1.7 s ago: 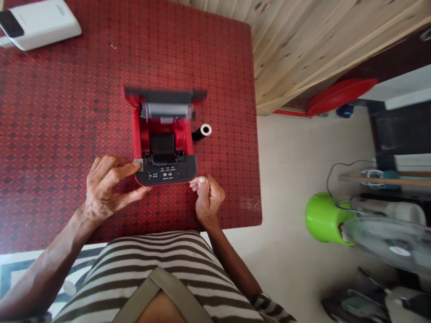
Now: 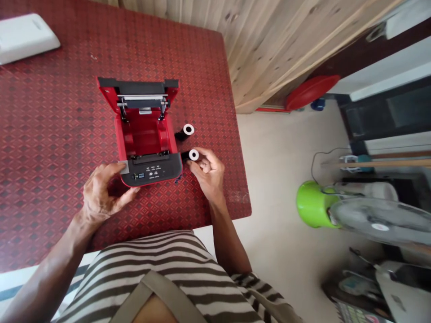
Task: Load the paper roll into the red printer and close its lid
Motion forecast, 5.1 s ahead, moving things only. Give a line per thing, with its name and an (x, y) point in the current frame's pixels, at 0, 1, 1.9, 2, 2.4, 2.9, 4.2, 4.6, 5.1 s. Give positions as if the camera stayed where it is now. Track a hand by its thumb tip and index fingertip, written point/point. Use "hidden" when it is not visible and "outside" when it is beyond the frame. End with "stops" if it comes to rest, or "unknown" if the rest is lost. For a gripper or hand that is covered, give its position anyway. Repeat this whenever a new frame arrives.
red and black printer: (145, 139) (149, 140) (153, 140) (154, 140) (150, 141) (146, 140) (148, 146) stops
black paper roll with white core: (185, 132) (208, 121) (144, 141) (145, 141) (142, 141) (142, 138) hidden hidden hidden
left hand: (134, 185)/(123, 165) (137, 185)/(128, 165) (138, 187)/(130, 165) (138, 188)/(129, 165) (138, 190)/(123, 163) (143, 119)/(104, 24) (145, 183)/(130, 158) (130, 185)/(125, 173) (133, 186)/(127, 170)
right hand: (183, 161)/(188, 152) (194, 134)/(196, 116) (150, 132)/(143, 142) (149, 132)/(143, 142) (162, 146)/(130, 140) (149, 158)/(143, 162) (177, 162)/(172, 157) (177, 170)/(175, 160) (176, 171)/(173, 159)

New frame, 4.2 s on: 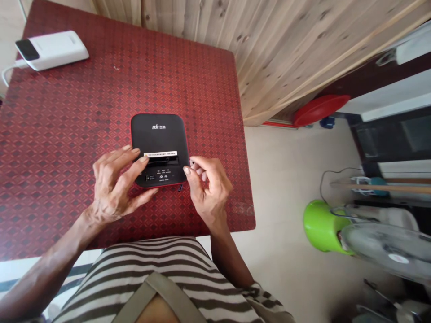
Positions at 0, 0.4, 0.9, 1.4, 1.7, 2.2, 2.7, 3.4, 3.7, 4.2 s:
red and black printer: (160, 150) (160, 149) (160, 150) (161, 150) (160, 143) (162, 144) (163, 143) (154, 141) stops
black paper roll with white core: hidden hidden hidden (157, 145) (157, 145) (158, 143) (157, 142) (194, 127) (200, 128) (191, 138)
left hand: (153, 185)/(145, 159) (138, 185)/(137, 173) (141, 186)/(138, 170) (143, 184)/(137, 168) (141, 185)/(137, 167) (144, 186)/(138, 167) stops
right hand: (187, 167)/(182, 162) (185, 175)/(184, 165) (184, 175)/(182, 164) (185, 175)/(183, 165) (184, 163)/(178, 155) (158, 141)/(148, 141) (158, 141)/(147, 137) (179, 135)/(182, 126) (193, 128)/(197, 124) (187, 143)/(194, 129)

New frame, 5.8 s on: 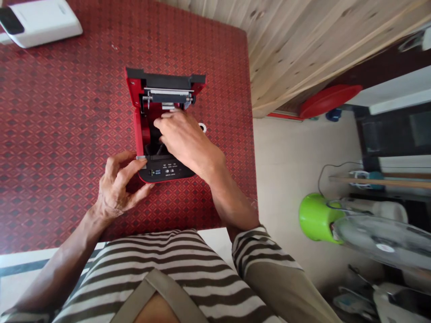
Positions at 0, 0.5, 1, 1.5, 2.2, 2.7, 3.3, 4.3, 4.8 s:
left hand: (151, 181)/(145, 158) (146, 168)/(122, 115) (147, 108)/(144, 59) (153, 158)/(157, 117) (161, 181)/(163, 147) (149, 186)/(142, 166) (148, 180)/(140, 164) (151, 181)/(140, 162) (161, 181)/(145, 147)

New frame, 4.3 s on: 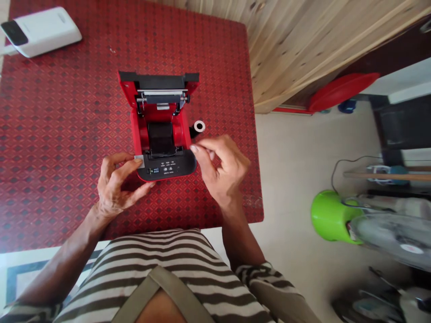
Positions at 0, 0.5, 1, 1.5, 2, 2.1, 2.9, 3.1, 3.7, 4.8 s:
black paper roll with white core: (160, 133) (159, 133) (160, 134) (222, 144) (196, 153) stops
black paper roll with white core: (197, 128) (197, 128) (197, 128) (197, 128) (197, 128) (197, 128) (216, 103) (197, 109) (157, 135) (160, 131)
left hand: (151, 181)/(139, 162) (161, 180)/(142, 148) (160, 180)/(143, 148) (160, 181)/(140, 149) (157, 179)/(142, 149) (157, 178)/(141, 148) (159, 179)/(142, 149) stops
right hand: (191, 145)/(186, 152) (155, 125)/(144, 129) (142, 140)/(137, 131) (212, 153)/(218, 144) (189, 160)/(188, 151) (192, 164)/(191, 146) (206, 115)/(200, 89) (191, 120)/(153, 97) (165, 131)/(151, 136) (152, 149)/(153, 155)

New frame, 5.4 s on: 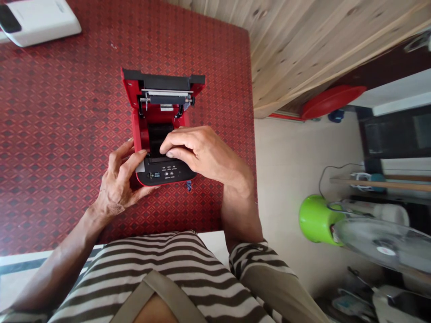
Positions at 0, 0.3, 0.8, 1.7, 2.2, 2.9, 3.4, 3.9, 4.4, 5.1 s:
left hand: (157, 183)/(143, 151) (156, 183)/(142, 152) (156, 184)/(143, 152) (156, 184)/(142, 152) (156, 184)/(140, 151) (151, 148)/(153, 138) (159, 142)/(157, 156) (158, 140)/(151, 151) (164, 137)/(157, 149) (163, 134)/(156, 145)
right hand: (163, 149)/(157, 159) (161, 157)/(156, 164) (166, 151)/(158, 159) (166, 156)/(166, 167) (176, 149)/(172, 164) (174, 136)/(163, 135) (178, 133)/(171, 146) (176, 141)/(177, 157) (173, 140)/(166, 145) (174, 139)/(167, 147)

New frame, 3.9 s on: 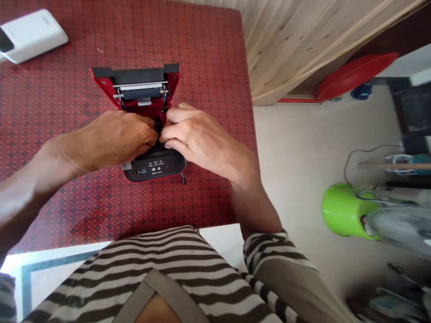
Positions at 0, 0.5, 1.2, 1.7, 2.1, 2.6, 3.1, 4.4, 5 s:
red and black printer: (147, 128) (147, 128) (147, 128) (147, 128) (147, 128) (147, 128) (147, 128) (150, 140) (152, 140)
left hand: (148, 138)/(142, 150) (150, 134)/(146, 147) (146, 131)/(144, 143) (144, 139)/(145, 138) (144, 153)/(146, 155) (141, 153)/(144, 159) unknown
right hand: (164, 137)/(167, 153) (160, 136)/(153, 142) (159, 135)/(155, 144) (161, 137)/(156, 138) (160, 150)/(150, 159) (164, 152)/(153, 162) (160, 161)/(152, 163) (203, 151)/(194, 148) (199, 152)/(195, 159)

